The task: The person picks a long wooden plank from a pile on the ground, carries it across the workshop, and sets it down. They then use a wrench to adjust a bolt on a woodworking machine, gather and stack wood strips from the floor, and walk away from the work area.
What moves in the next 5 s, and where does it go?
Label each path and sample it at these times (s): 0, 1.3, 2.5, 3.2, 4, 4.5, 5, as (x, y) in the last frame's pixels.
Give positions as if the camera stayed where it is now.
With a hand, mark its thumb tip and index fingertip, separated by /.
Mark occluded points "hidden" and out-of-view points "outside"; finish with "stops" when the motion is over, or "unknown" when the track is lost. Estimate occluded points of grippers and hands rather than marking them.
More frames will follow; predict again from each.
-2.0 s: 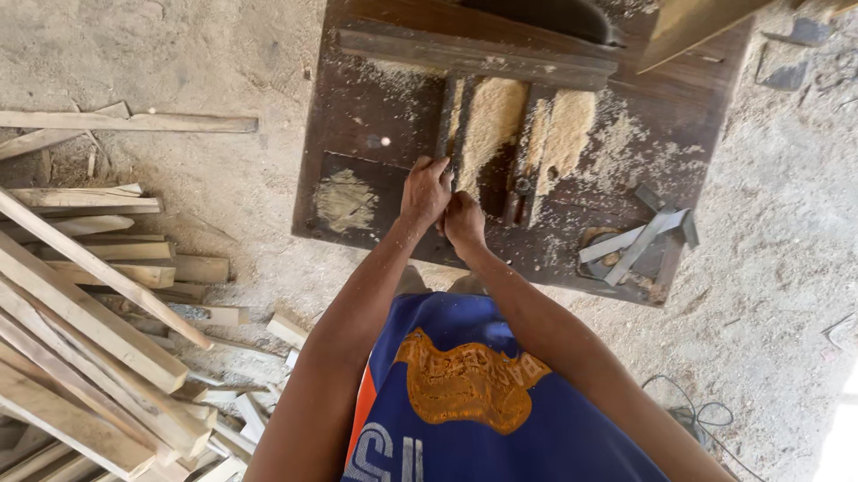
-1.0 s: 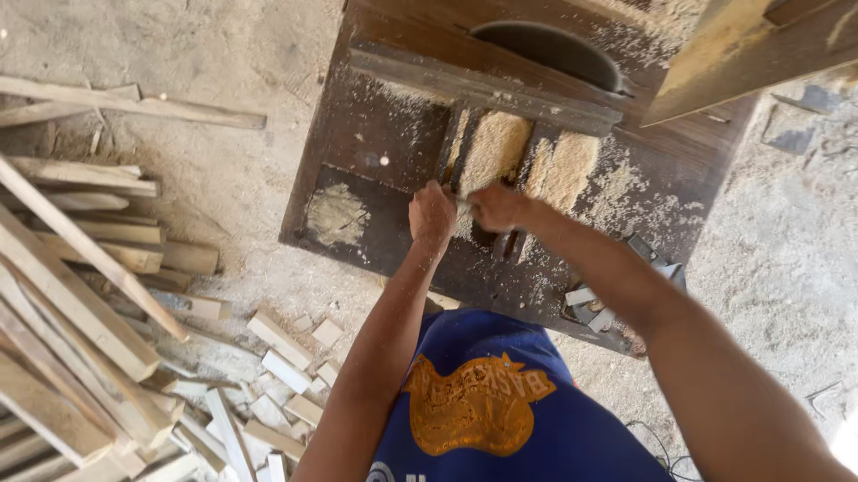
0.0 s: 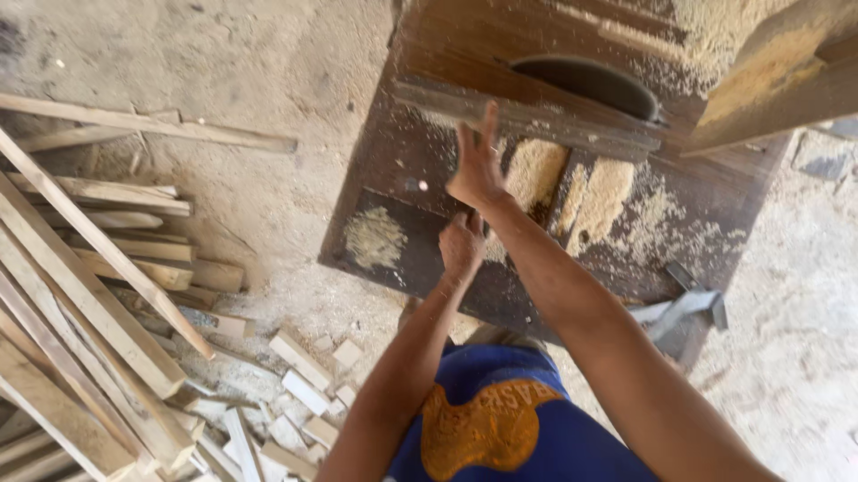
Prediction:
small metal wrench: hidden (542, 229) (547, 240) (600, 201) (573, 215) (564, 206) (565, 199)
saw fence with two slotted arms: (528, 120) (525, 123) (516, 120) (528, 128) (520, 247) (514, 254) (517, 246)
left hand: (477, 213)/(473, 225) (476, 221)/(477, 210) (527, 224)/(503, 194) (551, 184)/(515, 175) (540, 180)/(504, 179) (528, 189)/(501, 185) (531, 185)/(510, 174)
right hand: (457, 179)/(459, 121) (547, 238)/(558, 241) (545, 244)/(553, 237) (612, 214)/(612, 214) (586, 225)/(583, 223) (585, 215)/(575, 208) (582, 208)/(571, 197)

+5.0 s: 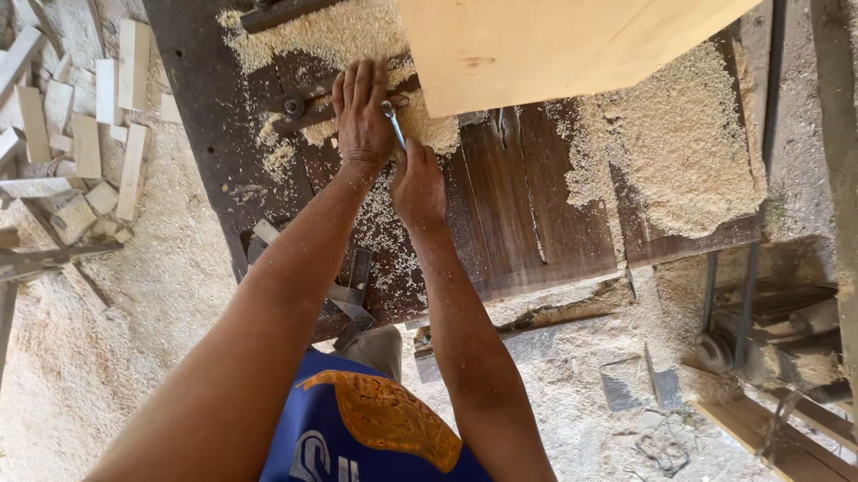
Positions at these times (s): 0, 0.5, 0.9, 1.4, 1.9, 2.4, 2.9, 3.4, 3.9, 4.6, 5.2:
small metal wrench: (395, 126) (394, 112) (392, 111) (391, 106) (391, 108) (391, 109) (390, 109) (387, 109) (387, 109) (389, 109) (299, 92)
saw fence with two slotted arms: (315, 110) (419, 66) (414, 74) (313, 106) (310, 109) (311, 110) (313, 110) (310, 110) (311, 111) (312, 111) outside
left hand: (390, 84)/(379, 45) (396, 89)/(394, 47) (403, 82)/(391, 44) (385, 73)/(387, 46) (387, 80)/(382, 52) (394, 82)/(380, 53) (402, 84)/(383, 49) (395, 84)/(382, 52) (402, 84)/(384, 49) (391, 78)/(385, 44) (392, 61)/(379, 34)
right hand: (399, 150)/(405, 134) (396, 131)/(401, 109) (394, 127)/(400, 100) (390, 125)/(401, 92) (388, 129)/(400, 98) (389, 130)/(402, 97) (390, 130)/(399, 103) (389, 131)/(396, 107) (387, 129)/(396, 105) (388, 131)/(398, 108) (324, 104)/(322, 79)

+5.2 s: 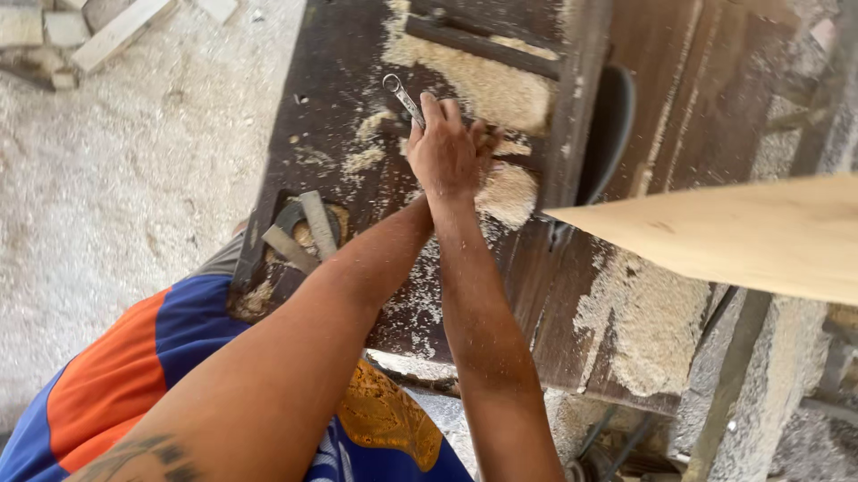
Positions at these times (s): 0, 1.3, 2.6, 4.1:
small metal wrench: (406, 102) (410, 124) (428, 201) (394, 186)
saw fence with two slotted arms: (576, 87) (586, 115) (594, 94) (571, 113)
left hand: (497, 131)/(500, 106) (489, 149)/(523, 122) (433, 89)/(451, 44) (409, 105)/(421, 73)
right hand: (420, 124)/(433, 106) (416, 135)/(430, 141) (421, 179)/(400, 225) (396, 187)/(357, 194)

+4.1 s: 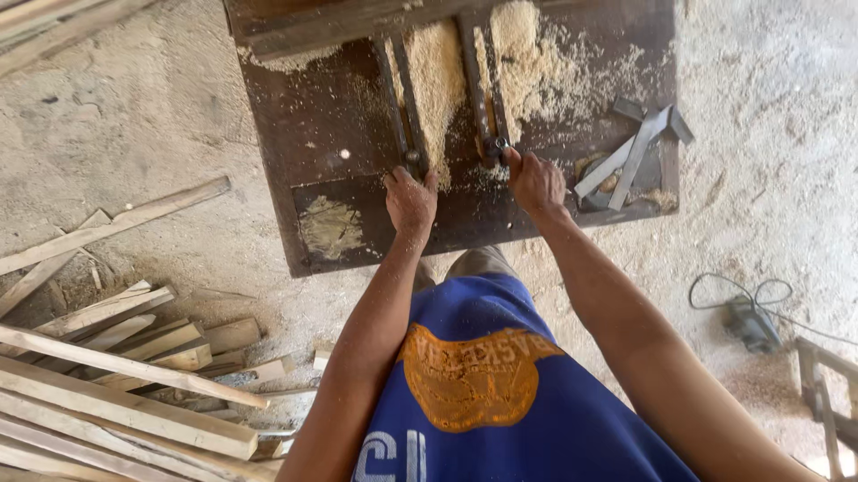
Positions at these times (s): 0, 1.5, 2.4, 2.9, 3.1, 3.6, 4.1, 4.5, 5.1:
small metal wrench: (505, 151) (503, 141) (402, 162) (414, 144) (417, 135) (406, 134) (418, 139) (409, 147) (410, 144)
saw fence with two slotted arms: (389, 16) outside stops
left hand: (433, 170)/(401, 173) (429, 160)/(402, 164) (424, 172)/(421, 161) (418, 163)/(418, 164) (422, 161)/(419, 163) (414, 164)/(407, 166) stops
right hand: (508, 149)/(522, 178) (502, 142)/(511, 178) (420, 150)/(400, 141) (428, 140)/(425, 127) (427, 132)/(437, 131) (414, 138)/(427, 136) (410, 137)/(436, 117) (415, 146)/(426, 125) (415, 127)/(427, 111)

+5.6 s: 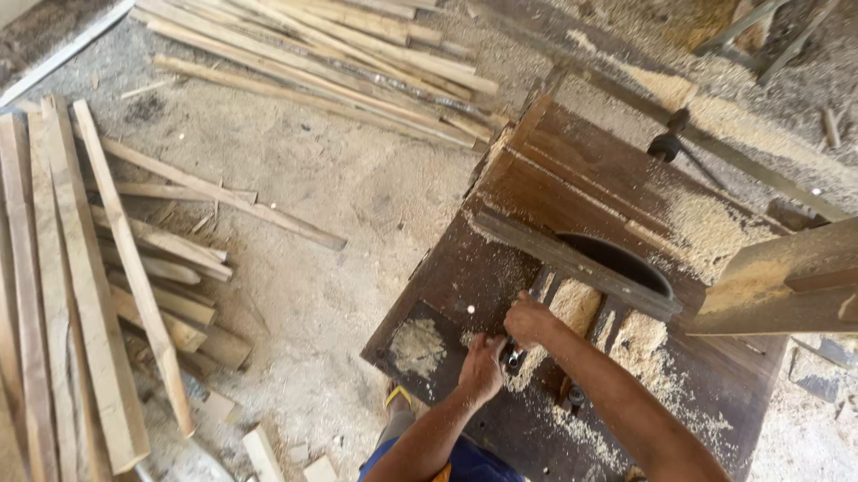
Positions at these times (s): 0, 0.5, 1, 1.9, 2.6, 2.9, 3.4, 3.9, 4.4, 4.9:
left hand: (499, 365)/(507, 341) (519, 364)/(516, 351) (516, 357)/(516, 345) (497, 333)/(490, 342) (504, 356)/(501, 333) (513, 365)/(511, 345) (506, 377)/(509, 343) (514, 365)/(515, 343) (510, 371)/(506, 341) (502, 373)/(512, 338)
right hand: (525, 348)/(535, 340) (530, 342)/(547, 342) (534, 330)/(540, 331) (466, 382)/(481, 374) (515, 333)/(506, 312) (515, 341)/(521, 322) (522, 358)/(533, 389) (524, 354)/(544, 369) (520, 358)/(541, 353) (513, 360)/(522, 384)

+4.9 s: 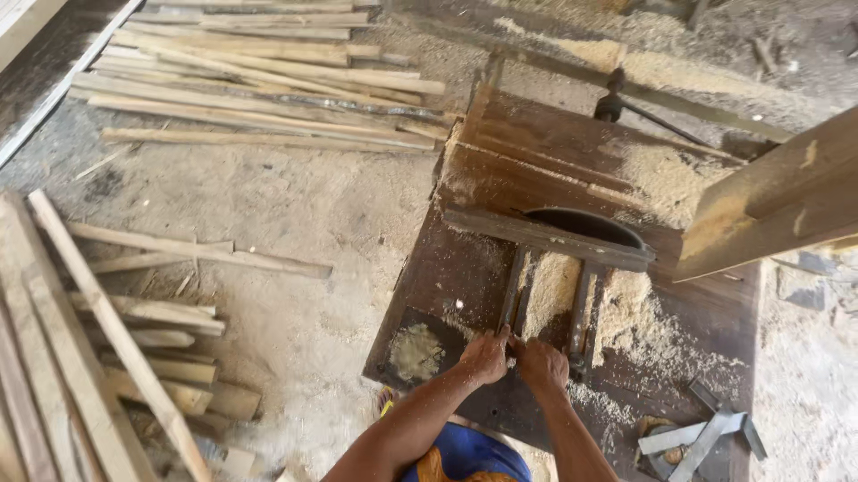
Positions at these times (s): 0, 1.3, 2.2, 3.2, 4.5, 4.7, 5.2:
small metal wrench: hidden hidden hidden (512, 344) (514, 362) (514, 362) hidden
left hand: (502, 357)/(504, 322) (523, 314)/(517, 292) (511, 351)/(507, 329) (487, 360)/(484, 328) (300, 241)/(305, 230) (272, 213)/(275, 205) (202, 111)/(205, 112)
right hand: (509, 343)/(524, 364) (525, 338)/(540, 329) (517, 335)/(531, 362) (517, 344)/(538, 354) (388, 268)/(408, 258) (334, 223)/(350, 216) (241, 105)/(255, 102)

